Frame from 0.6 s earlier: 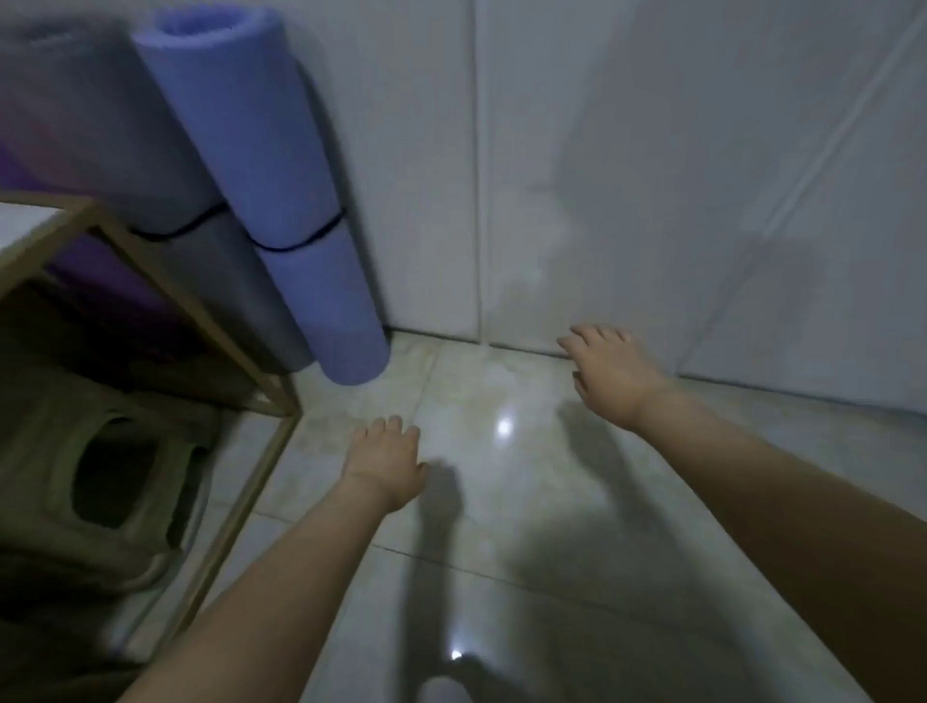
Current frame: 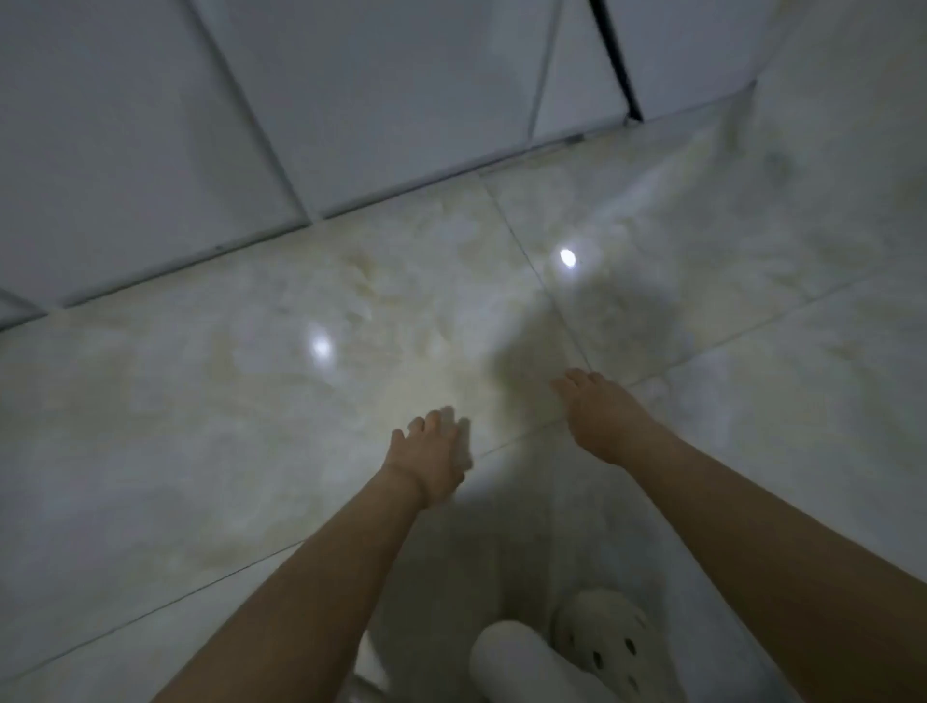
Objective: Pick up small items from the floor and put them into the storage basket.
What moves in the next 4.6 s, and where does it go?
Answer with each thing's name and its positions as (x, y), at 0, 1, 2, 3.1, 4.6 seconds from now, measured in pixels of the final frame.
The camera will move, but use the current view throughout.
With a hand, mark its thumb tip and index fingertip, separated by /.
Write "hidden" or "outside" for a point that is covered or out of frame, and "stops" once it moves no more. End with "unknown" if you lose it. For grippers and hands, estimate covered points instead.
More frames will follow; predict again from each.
round red patterned tin lid: hidden outside outside outside (890, 530)
left hand: (466, 461)/(461, 413) (651, 470)/(661, 444) (918, 626)/outside outside (848, 482)/(858, 497)
right hand: (575, 406)/(555, 376) (733, 504)/(716, 478) outside outside (835, 533)/(847, 510)

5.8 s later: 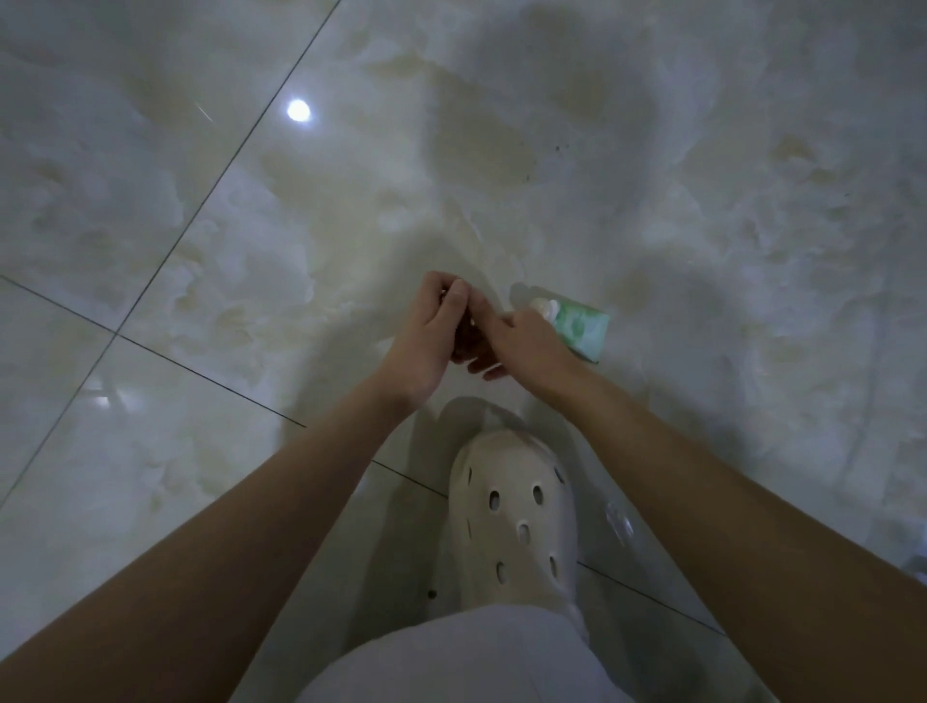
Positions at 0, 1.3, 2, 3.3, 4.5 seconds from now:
round dark tin base: (462, 333) outside hidden hidden hidden
round red patterned tin lid: (469, 336) outside hidden hidden hidden
left hand: (462, 283)/(467, 298) outside unknown
right hand: (467, 291)/(455, 340) outside unknown

